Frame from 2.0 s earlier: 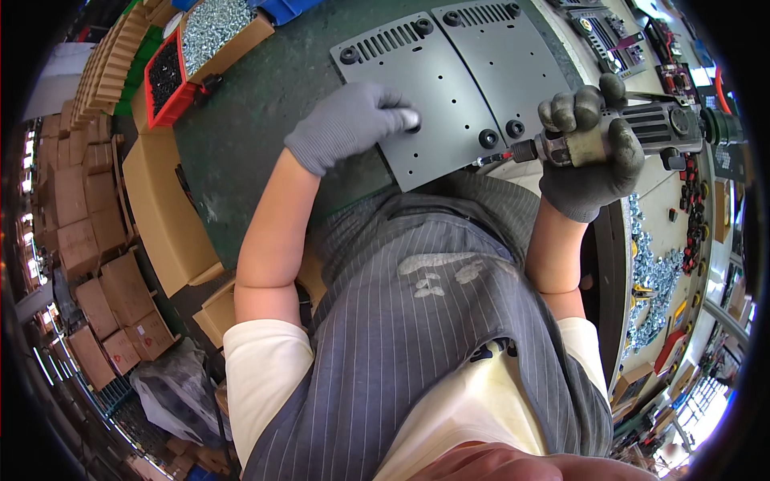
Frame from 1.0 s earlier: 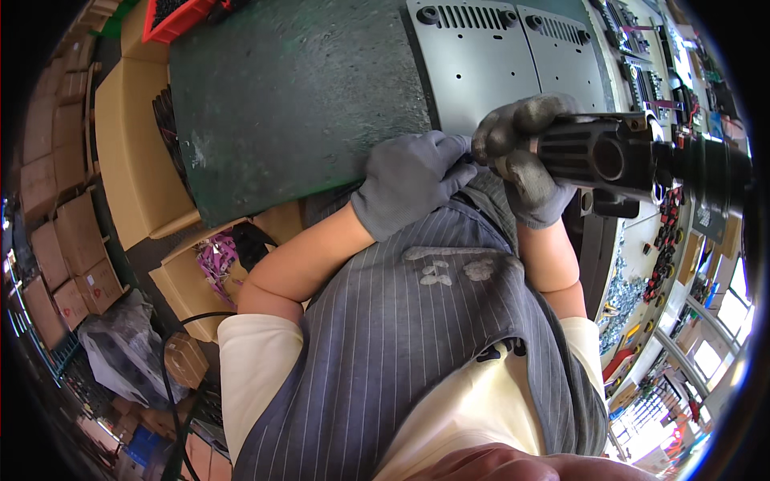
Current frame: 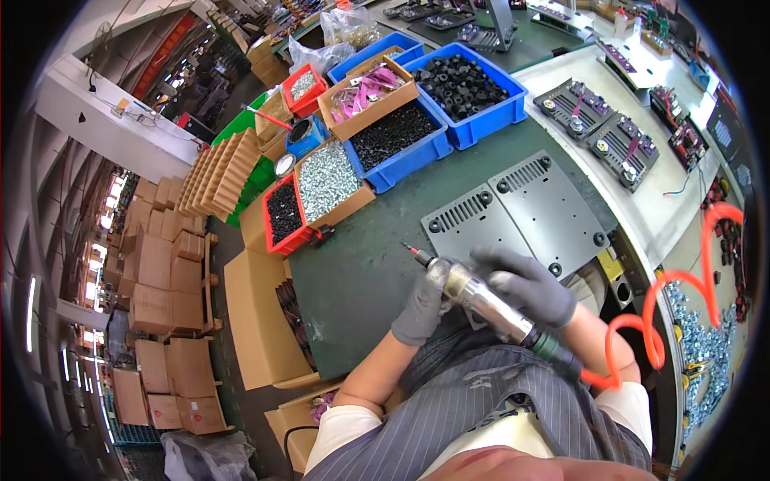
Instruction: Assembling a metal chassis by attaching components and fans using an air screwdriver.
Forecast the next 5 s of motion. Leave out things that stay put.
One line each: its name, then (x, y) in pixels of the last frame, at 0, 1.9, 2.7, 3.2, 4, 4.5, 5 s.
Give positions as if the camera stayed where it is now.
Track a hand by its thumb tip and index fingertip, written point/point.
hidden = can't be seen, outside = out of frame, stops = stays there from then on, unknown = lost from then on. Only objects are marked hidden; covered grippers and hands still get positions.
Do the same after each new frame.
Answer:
air screwdriver: (487, 303) (476, 265) (471, 266) (526, 338) (561, 347) (573, 349) (579, 345)
small black screws: hidden hidden (295, 206) (466, 268) (525, 281) hidden hidden
left hand: (443, 261)/(465, 269) (275, 215)/(275, 209) (283, 211)/(294, 202) (454, 260)/(481, 264) (528, 270)/(541, 274) (459, 235)/(469, 217) (468, 234)/(483, 223)
right hand: (491, 290)/(474, 261) (490, 292)/(476, 277) (484, 299)/(472, 276) (528, 381)/(521, 337) (561, 385)/(555, 340) (573, 389)/(571, 346) (576, 377)/(578, 346)

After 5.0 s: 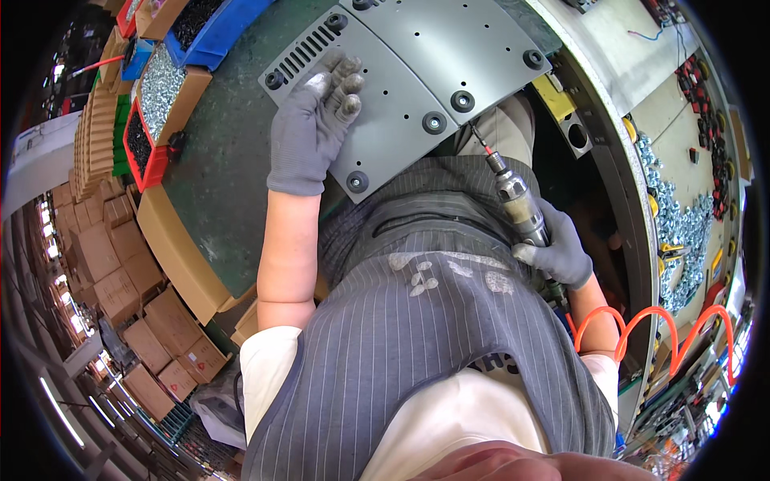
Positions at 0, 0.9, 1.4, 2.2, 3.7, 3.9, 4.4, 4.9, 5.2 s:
air screwdriver: (520, 207) (527, 205) (446, 217) (457, 225) (495, 221) (492, 220) (582, 225) (606, 179) (608, 140)
grey L-shaped metal chassis: (373, 111) (373, 111) (373, 111) (373, 111) (348, 93) (351, 88) (353, 94) (345, 93) (337, 103)
left hand: (317, 76)/(338, 56) (311, 74)/(332, 64) (315, 102)/(347, 115) (368, 211)/(377, 207) (362, 138)/(325, 108) (363, 134)/(321, 118) (359, 130)/(338, 103) (359, 137)/(328, 115) (247, 148)/(262, 127)
right hand: (520, 255)/(520, 205) (525, 252)/(525, 201) (456, 284)/(438, 212) (477, 295)/(453, 229) (505, 295)/(483, 222) (497, 295)/(482, 222) (577, 279)/(579, 236) (601, 152)/(595, 167) (594, 172)/(571, 166)

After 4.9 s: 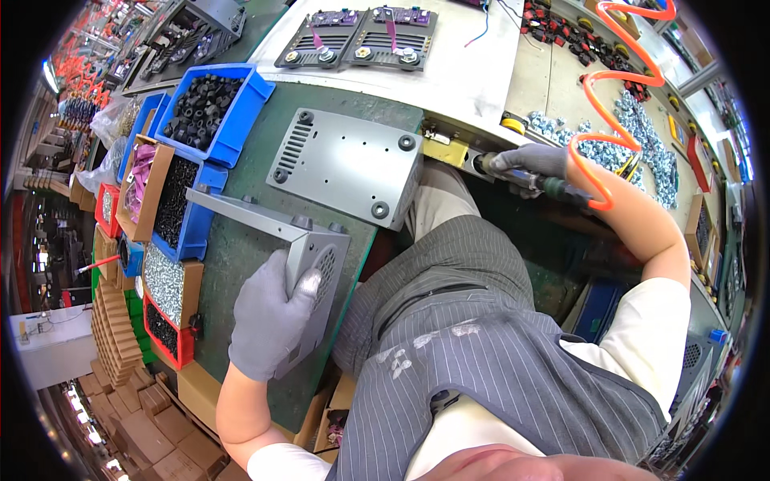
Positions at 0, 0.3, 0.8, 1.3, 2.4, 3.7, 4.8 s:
air screwdriver: (520, 178) (506, 137) stops
grey L-shaped metal chassis: (301, 247) (299, 256) (317, 251) (277, 275) (281, 250) (259, 277) (279, 283)
grey L-shaped metal chassis: (346, 166) (346, 166) (346, 166) (372, 110) (322, 151) stops
left hand: (318, 273)/(295, 268) (254, 309)/(258, 291) (326, 348)/(315, 335) (293, 338)/(264, 329) (325, 277)/(311, 267) (310, 287)/(283, 275) (314, 300)/(287, 290)
right hand: (498, 164)/(504, 177) (512, 179)/(493, 189) (410, 228)/(402, 224) (410, 198)/(403, 143) (491, 133)/(472, 124) (459, 264)/(441, 258) (580, 67)/(586, 60)

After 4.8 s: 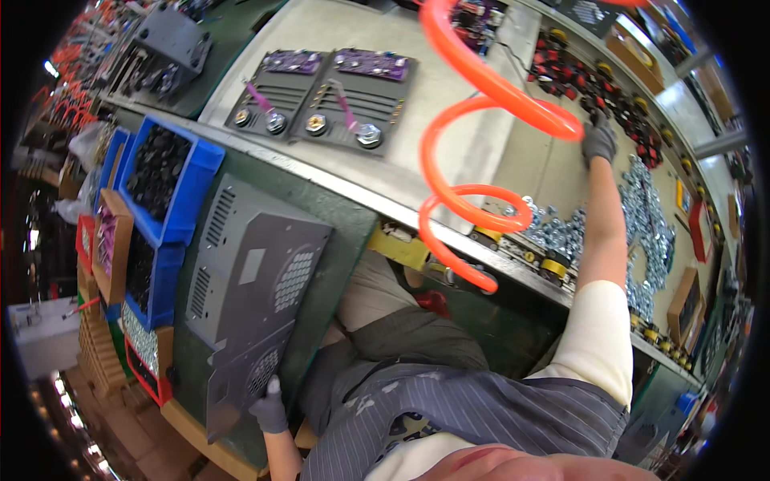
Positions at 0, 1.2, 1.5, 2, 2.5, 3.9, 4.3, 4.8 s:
grey L-shaped metal chassis: (241, 355) (224, 397) (224, 397) (224, 397) (224, 397) (224, 397) (190, 381) (187, 375)
grey L-shaped metal chassis: (265, 259) (265, 259) (265, 259) (295, 269) (295, 259) (241, 251) stops
red and black rocker switch: hidden (321, 371) (296, 264) (284, 248) (274, 234) (247, 272) stops
red and black rocker switch: hidden (342, 361) hidden hidden hidden (240, 361) (242, 359) (239, 353)
left hand: (271, 376)/(248, 363) (342, 371)/(342, 335) (287, 451)/(298, 436) (285, 275)/(245, 255) (275, 270)/(239, 255) (168, 411)/(160, 366) (241, 402)/(216, 388) (245, 390)/(216, 379)
right hand: (590, 122)/(598, 113) (324, 369)/(299, 353) (317, 284)/(280, 265) (286, 275)/(263, 268) (300, 228)/(257, 184) (262, 399)/(225, 398) (265, 382)/(231, 384) (252, 385)/(235, 386)

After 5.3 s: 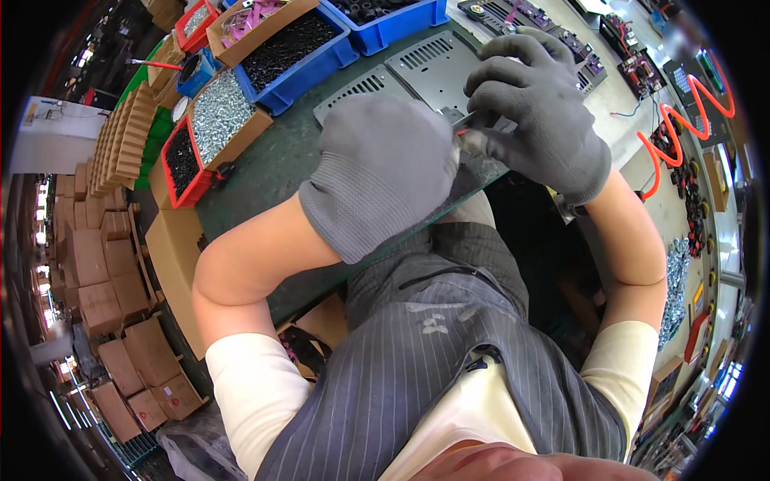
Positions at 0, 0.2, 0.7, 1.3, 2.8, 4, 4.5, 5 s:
grey L-shaped metal chassis: (379, 102) (388, 103) (398, 153) (388, 160) (365, 161) stops
grey L-shaped metal chassis: (445, 72) (445, 72) (479, 94) (474, 85) (451, 95) stops
red and black rocker switch: (463, 130) (462, 130) (409, 146) stops
black cooling fan: hidden hidden hidden hidden (258, 297) (286, 153) (358, 124) (358, 124)
black cooling fan: hidden hidden hidden hidden (252, 302) (272, 135) (404, 79) (431, 74)
left hand: (450, 149)/(424, 135) (444, 146)/(417, 139) (377, 212)/(389, 189) (391, 216)/(377, 195) (245, 287)/(252, 294) (258, 112)/(286, 91) (392, 57)/(392, 79) (338, 36)/(321, 22)
right hand: (478, 139)/(491, 106) (471, 137)/(485, 104) (548, 81)/(549, 72) (543, 67)/(528, 64) (299, 271)/(281, 241) (411, 263)/(398, 240) (534, 216)/(521, 206) (552, 242)/(545, 237)

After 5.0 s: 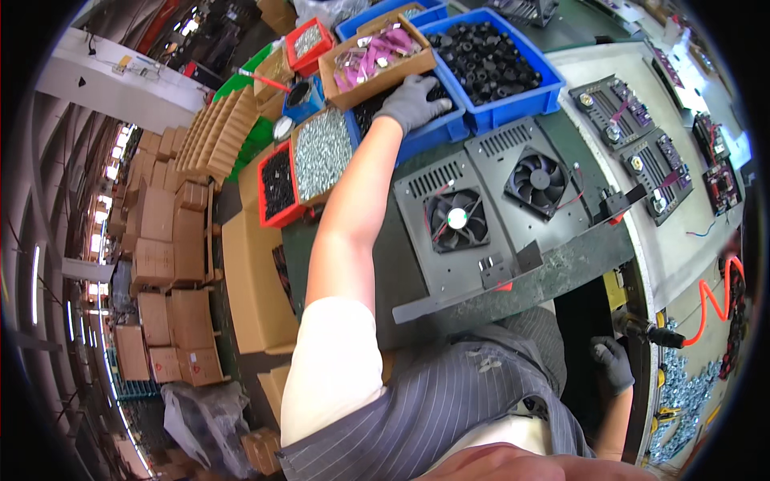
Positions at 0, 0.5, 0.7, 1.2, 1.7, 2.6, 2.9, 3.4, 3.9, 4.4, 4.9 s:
air screwdriver: (647, 331) (647, 331) (650, 332) (643, 340) (649, 376) (573, 363) (593, 379) (589, 377) (585, 375) (572, 368) (574, 363)
black fan screws: hidden hidden (404, 98) (400, 93) (373, 144) (499, 311) (554, 282) (563, 289) (563, 290) (559, 292) (567, 282)
left hand: (451, 105)/(435, 82) (409, 93)/(414, 89) (397, 86)/(403, 87) (389, 85)/(398, 80) (356, 145)/(372, 137) (487, 311)/(506, 310) (544, 275)/(563, 280) (560, 274)/(576, 284) (565, 280)/(574, 289) (561, 285)/(570, 289) (556, 288)/(572, 286)
right hand: (599, 350)/(595, 342) (655, 357)/(648, 353) (660, 332)/(656, 326) (629, 336)/(629, 328) (646, 372)/(640, 346) (573, 380)/(566, 345) (580, 410)/(582, 358) (570, 411)/(572, 358) (567, 407)/(571, 358) (552, 399)/(571, 354) (568, 397)/(570, 350)

